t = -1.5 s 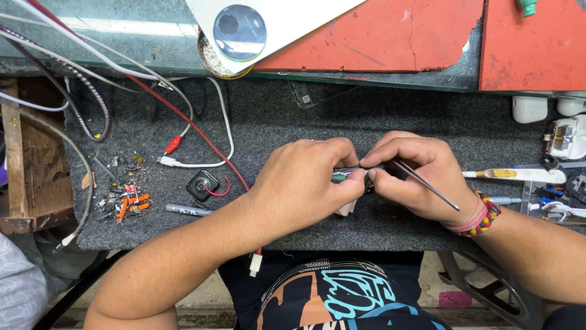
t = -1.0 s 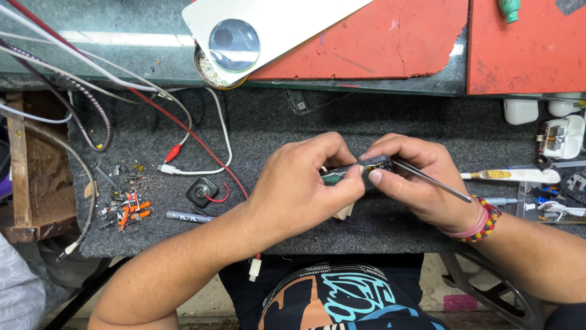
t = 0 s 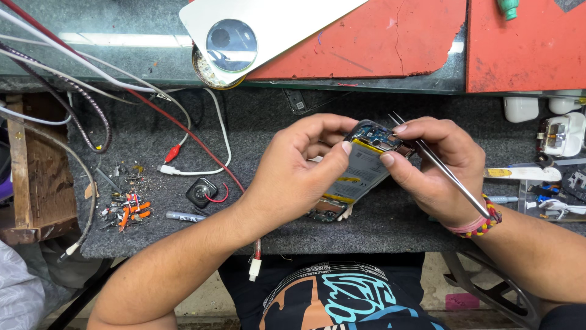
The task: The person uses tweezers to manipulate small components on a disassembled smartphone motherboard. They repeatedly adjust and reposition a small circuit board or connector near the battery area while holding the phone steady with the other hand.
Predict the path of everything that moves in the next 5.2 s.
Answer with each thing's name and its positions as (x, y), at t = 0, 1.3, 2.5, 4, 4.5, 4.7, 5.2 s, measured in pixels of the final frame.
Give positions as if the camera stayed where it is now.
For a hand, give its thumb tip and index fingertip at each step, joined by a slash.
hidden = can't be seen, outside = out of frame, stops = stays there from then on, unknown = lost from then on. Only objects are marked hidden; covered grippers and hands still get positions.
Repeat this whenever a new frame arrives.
disassembled smartphone: (355, 171) (364, 179) (367, 177) (366, 176) (371, 179) stops
metal tweezers: (440, 166) (438, 181) (435, 187) (429, 187) (456, 194) (471, 207) (443, 217)
left hand: (349, 152)/(357, 133) (361, 166)/(357, 163) (356, 171)/(360, 166) (364, 188)/(358, 171) (364, 182)/(357, 172) (365, 179)/(364, 162) (363, 180)/(380, 156)
right hand: (390, 159)/(403, 134) (386, 176)/(393, 167) (389, 178)/(394, 171) (385, 183)/(384, 173) (435, 192)/(423, 177) (431, 195)/(448, 191) (396, 198)/(423, 201)

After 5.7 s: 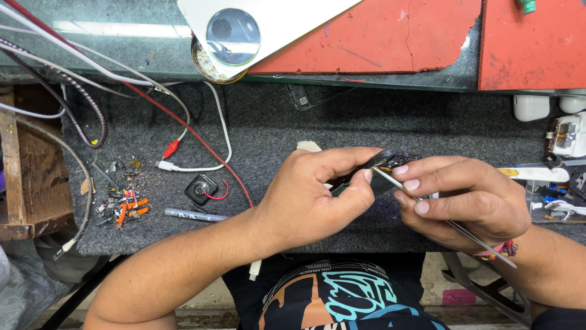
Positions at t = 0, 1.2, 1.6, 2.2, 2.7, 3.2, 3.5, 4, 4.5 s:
disassembled smartphone: (377, 180) (377, 181) (375, 181) (376, 181) (375, 180) (376, 183) (375, 183) (365, 178) (364, 180)
metal tweezers: (444, 217) (441, 214) (438, 214) (435, 216) (438, 215) (435, 220) (441, 221) (456, 197) (438, 186)
left hand: (369, 179)/(387, 157) (371, 178)/(386, 162) (369, 176)/(380, 166) (367, 175)/(380, 163) (367, 174)/(379, 161) (371, 177)/(380, 165) (366, 172)/(371, 158) (355, 150)/(367, 145) (358, 153)/(370, 147)
right hand: (398, 199)/(423, 204) (395, 197)/(418, 202) (393, 198)/(415, 201) (392, 201)/(412, 202) (394, 198)/(417, 202) (391, 203)/(415, 207) (401, 203)/(427, 207) (404, 172)/(424, 166) (384, 165)/(398, 155)

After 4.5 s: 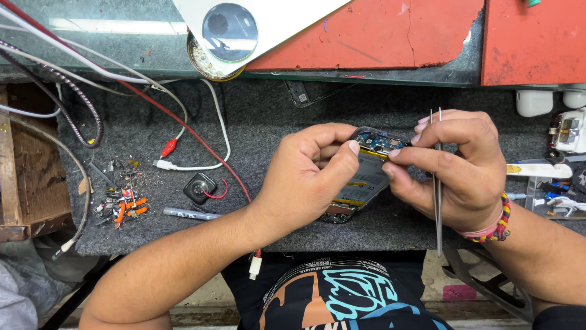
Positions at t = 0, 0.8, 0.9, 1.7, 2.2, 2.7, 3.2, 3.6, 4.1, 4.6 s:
disassembled smartphone: (363, 176) (374, 180) (376, 180) (365, 176) (365, 175) (367, 174) (362, 174) (363, 173) (365, 177) (372, 183)
metal tweezers: (438, 182) (445, 189) (445, 192) (431, 206) (430, 207) (428, 204) (431, 207) (430, 207) stops
left hand: (357, 149)/(370, 143) (368, 164)/(379, 154) (369, 169)/(377, 157) (379, 183)/(368, 167) (372, 183)/(371, 164) (367, 181)/(371, 164) (373, 179)/(366, 169) (374, 179)/(371, 166) (372, 185)/(377, 167) (362, 176)/(375, 166)
right hand: (383, 161)/(398, 150) (395, 164)/(412, 157) (395, 167)/(415, 161) (385, 181)/(404, 174) (387, 178)/(404, 172) (384, 182)/(398, 179) (388, 185)/(404, 178) (390, 181)/(405, 175) (390, 183)/(407, 177) (393, 181)/(404, 183)

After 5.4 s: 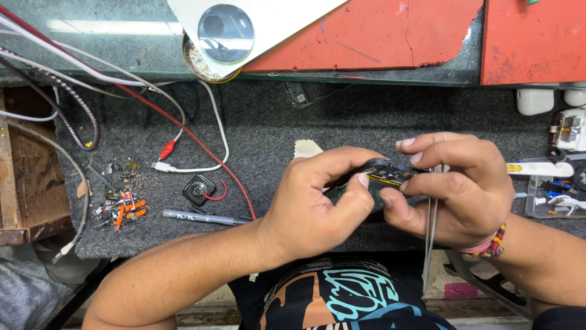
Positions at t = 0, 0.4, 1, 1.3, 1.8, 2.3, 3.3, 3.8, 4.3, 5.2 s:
disassembled smartphone: (375, 183) (381, 183) (379, 188) (377, 192) (374, 193) (383, 190) (364, 173) (364, 172) (362, 174) (362, 177)
metal tweezers: (432, 217) (453, 231) (455, 244) (468, 245) (465, 246) (468, 237) (442, 212) (440, 211) (441, 213) (433, 216)
left hand: (367, 181)/(380, 165) (382, 194)/(394, 167) (390, 200)/(399, 173) (386, 200)/(394, 184) (389, 198)/(394, 185) (372, 189)/(383, 176) (368, 181)/(373, 147) (370, 181)/(377, 146) (372, 183)/(373, 152) (367, 183)/(371, 154)
right hand: (382, 189)/(410, 182) (395, 182)/(439, 182) (393, 188)/(433, 193) (395, 192)/(428, 197) (393, 190)/(433, 198) (400, 196)/(427, 187) (384, 175)/(401, 171) (383, 180)/(397, 173) (385, 174)/(399, 170) (380, 184)/(393, 176)

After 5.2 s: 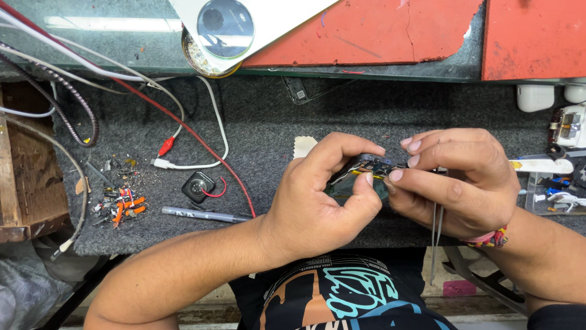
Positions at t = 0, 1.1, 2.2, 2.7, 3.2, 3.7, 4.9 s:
metal tweezers: (437, 214) (437, 219) (435, 226) (452, 230) (450, 228) (467, 236) (487, 230)
left hand: (370, 181)/(373, 151) (375, 183)/(371, 156) (380, 187)/(370, 169) (375, 185)/(366, 159) (377, 184)/(366, 158) (382, 186)/(370, 162) (391, 192)/(373, 167)
right hand: (383, 182)/(396, 173) (382, 191)/(396, 179) (385, 193)/(396, 186) (396, 186)/(408, 181) (391, 183)/(410, 178) (396, 182)/(418, 176) (396, 187)/(421, 176)

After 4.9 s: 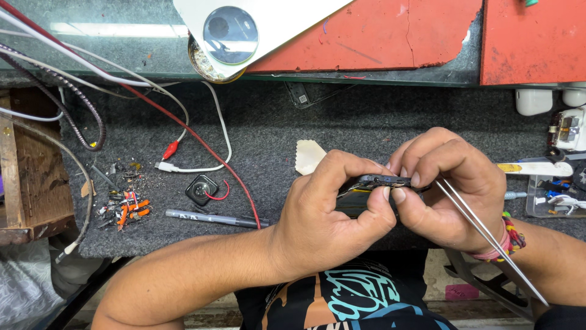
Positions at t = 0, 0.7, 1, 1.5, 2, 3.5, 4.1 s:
disassembled smartphone: (370, 189) (370, 191) (370, 191) (373, 179) (337, 194) (440, 156) (441, 156)
metal tweezers: (485, 234) (484, 237) (489, 236) (479, 219) (400, 190) (537, 203) (547, 186)
left hand: (391, 196)/(373, 172) (391, 197)/(374, 174) (393, 198)/(374, 173) (386, 185)/(367, 168) (339, 159)/(328, 145) (436, 156)/(445, 127) (417, 155)/(457, 91)
right hand: (396, 191)/(420, 181) (396, 192)/(421, 183) (398, 191)/(421, 184) (390, 184)/(411, 173) (352, 179)/(351, 165) (442, 154)/(458, 134) (451, 141)/(463, 128)

